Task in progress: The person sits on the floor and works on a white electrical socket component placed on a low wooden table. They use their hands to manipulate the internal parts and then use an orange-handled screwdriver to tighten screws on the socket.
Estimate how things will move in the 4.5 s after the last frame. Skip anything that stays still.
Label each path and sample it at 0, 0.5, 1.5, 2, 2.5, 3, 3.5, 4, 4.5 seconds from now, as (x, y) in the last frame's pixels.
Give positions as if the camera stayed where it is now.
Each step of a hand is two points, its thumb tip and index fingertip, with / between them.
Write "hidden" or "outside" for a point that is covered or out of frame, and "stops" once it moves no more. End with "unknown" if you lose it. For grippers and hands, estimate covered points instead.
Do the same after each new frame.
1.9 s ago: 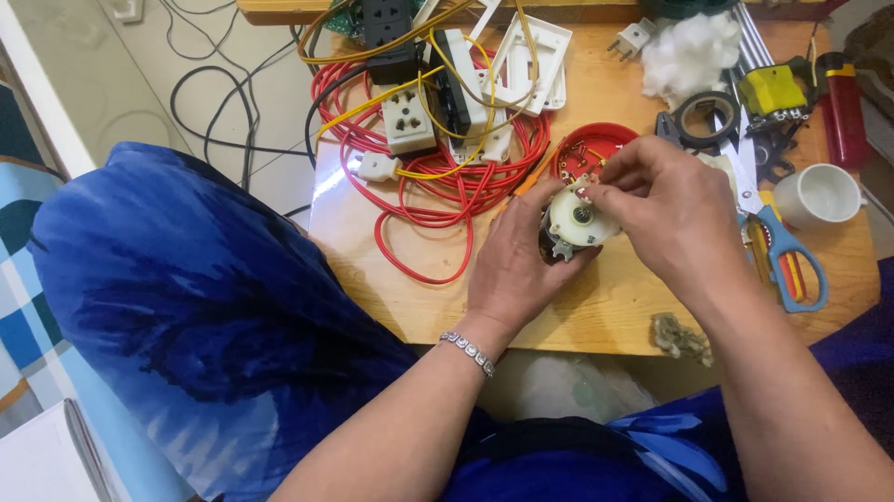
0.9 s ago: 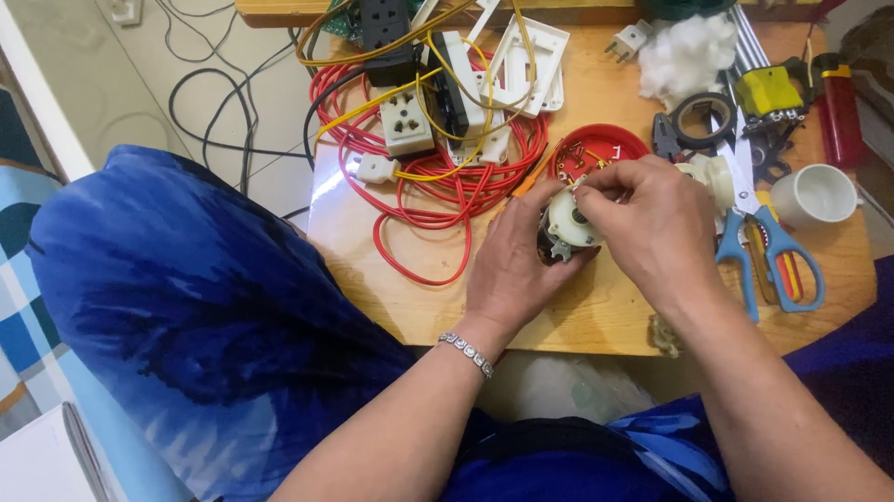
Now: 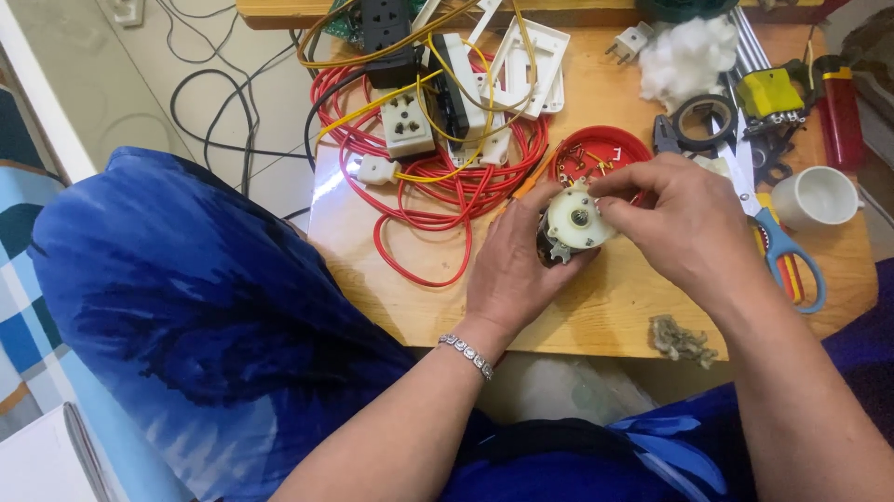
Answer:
right hand: (608, 209)/(601, 192) (599, 208)/(590, 193) (616, 205)/(613, 195) (609, 206)/(605, 195) (637, 178)/(638, 177) (597, 201)/(595, 184) (601, 202)/(594, 190) (610, 194)/(599, 183) (603, 202)/(591, 189)

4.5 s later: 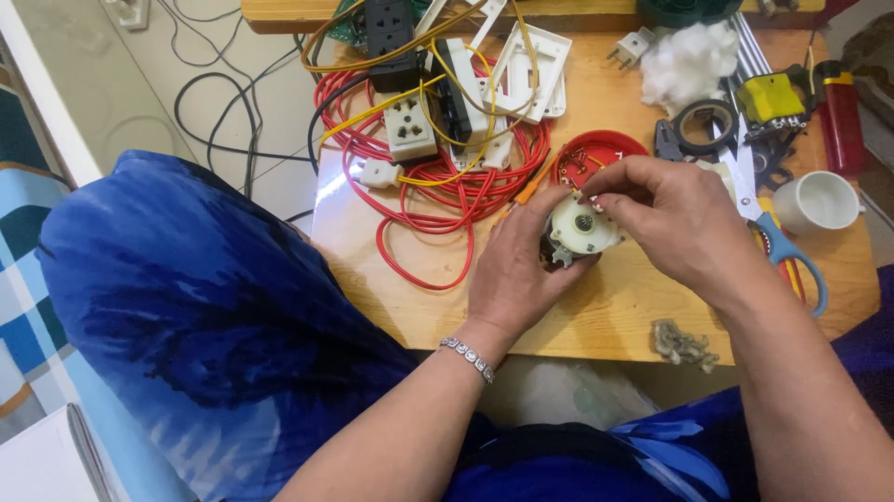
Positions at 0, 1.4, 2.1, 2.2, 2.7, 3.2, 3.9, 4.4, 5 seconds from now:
right hand: (605, 208)/(592, 194) (619, 208)/(620, 197) (614, 218)/(605, 201) (616, 216)/(604, 202) (602, 221)/(590, 199) (606, 223)/(586, 196) (604, 221)/(583, 199) (616, 218)/(591, 197) (612, 222)/(581, 199)

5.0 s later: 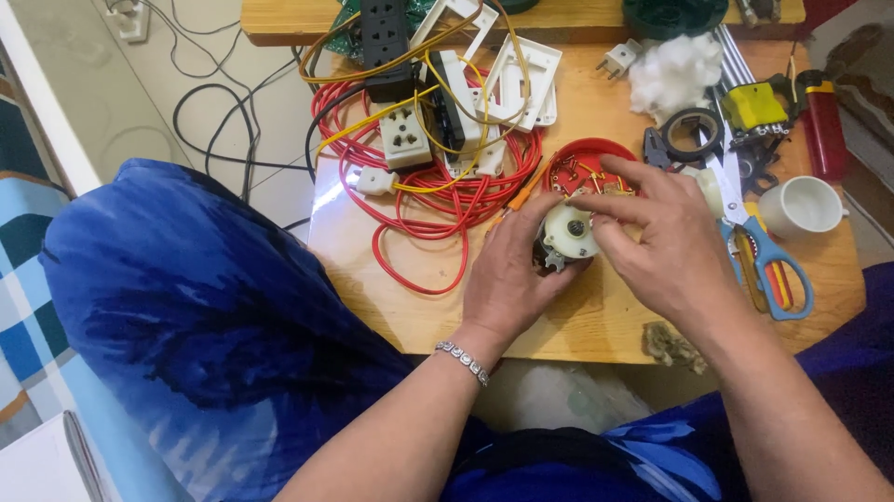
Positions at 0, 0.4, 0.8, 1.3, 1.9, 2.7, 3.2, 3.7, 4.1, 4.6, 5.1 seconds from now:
orange-handled screwdriver: (518, 199) (518, 199) (518, 199) hidden hidden (611, 276) (622, 275) (624, 263) (750, 165) (676, 158) (666, 156)
left hand: (580, 262)/(557, 195) (586, 263)/(557, 195) (590, 268)/(560, 198) (586, 261)/(551, 194) (592, 254)/(554, 188) (593, 247)/(556, 175) (588, 257)/(566, 187) stops
right hand: (607, 225)/(577, 203) (663, 233)/(663, 227) (604, 215)/(591, 202) (586, 213)/(581, 194) (564, 225)/(553, 211) (616, 262)/(598, 260) (648, 282)/(618, 262) (642, 268)/(626, 241) (730, 189)/(724, 159) (642, 174)/(664, 147) (637, 174)/(660, 143)

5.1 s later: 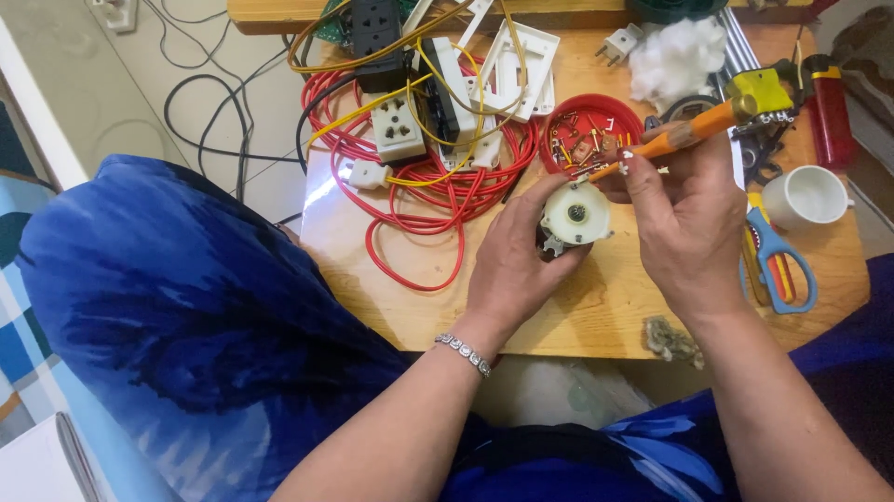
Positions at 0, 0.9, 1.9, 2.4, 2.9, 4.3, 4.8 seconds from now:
orange-handled screwdriver: (662, 144) (655, 131) (694, 159) (687, 174) (684, 168) (690, 177) (690, 174)
right hand: (632, 163)/(655, 130) (615, 166)/(643, 119) (650, 186)/(668, 153) (638, 195)/(656, 167) (634, 190)/(653, 161) (640, 195)/(669, 165) (641, 188)/(663, 162)

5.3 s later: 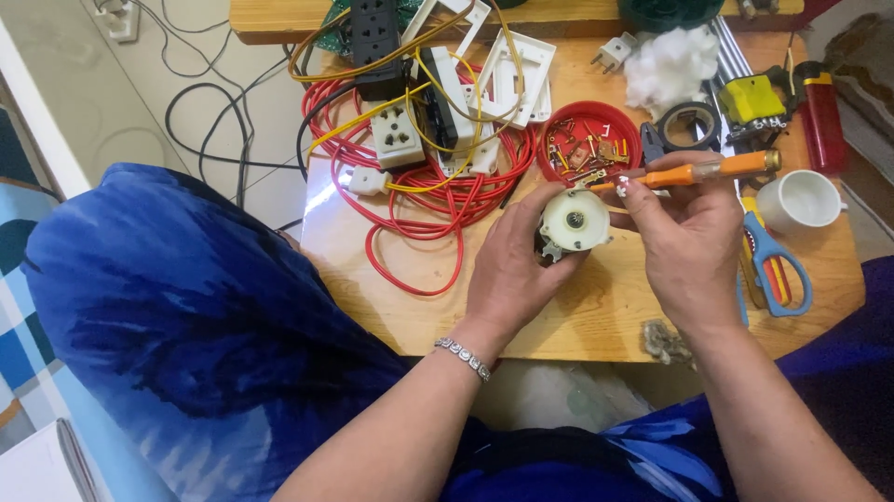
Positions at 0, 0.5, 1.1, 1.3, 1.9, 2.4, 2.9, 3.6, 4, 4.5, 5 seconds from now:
orange-handled screwdriver: (679, 176) (671, 169) (641, 133) (643, 136) (631, 134) (633, 135) (632, 135) (638, 136) (644, 143) (634, 138) (652, 146)
right hand: (632, 188)/(652, 162) (624, 190)/(645, 160) (605, 170)/(615, 155) (602, 169)/(611, 160) (604, 173)/(597, 145) (592, 172)/(605, 143) (598, 176)/(605, 152) (604, 176)/(603, 153) (603, 182)/(599, 150) (599, 179)/(605, 146) (624, 181)/(618, 149)

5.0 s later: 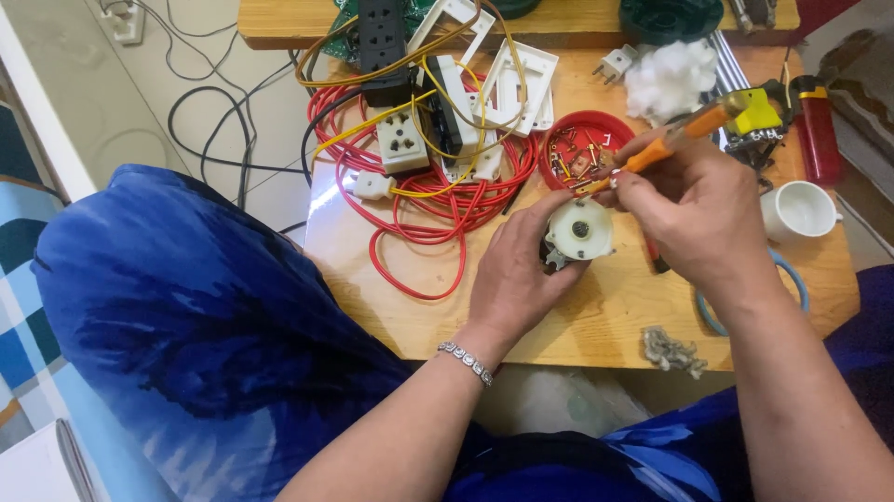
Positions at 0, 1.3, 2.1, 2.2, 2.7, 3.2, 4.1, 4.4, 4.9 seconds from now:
orange-handled screwdriver: (657, 151) (685, 179) (690, 201) (689, 201) (685, 191) (681, 191) (678, 190) (670, 186) (661, 189)
right hand: (629, 185)/(623, 154) (642, 199)/(642, 183) (646, 217)/(654, 198) (645, 215)/(652, 199) (642, 208)/(648, 189) (639, 203)/(644, 188) (640, 210)/(643, 190) (630, 205)/(635, 188) (620, 210)/(626, 191)

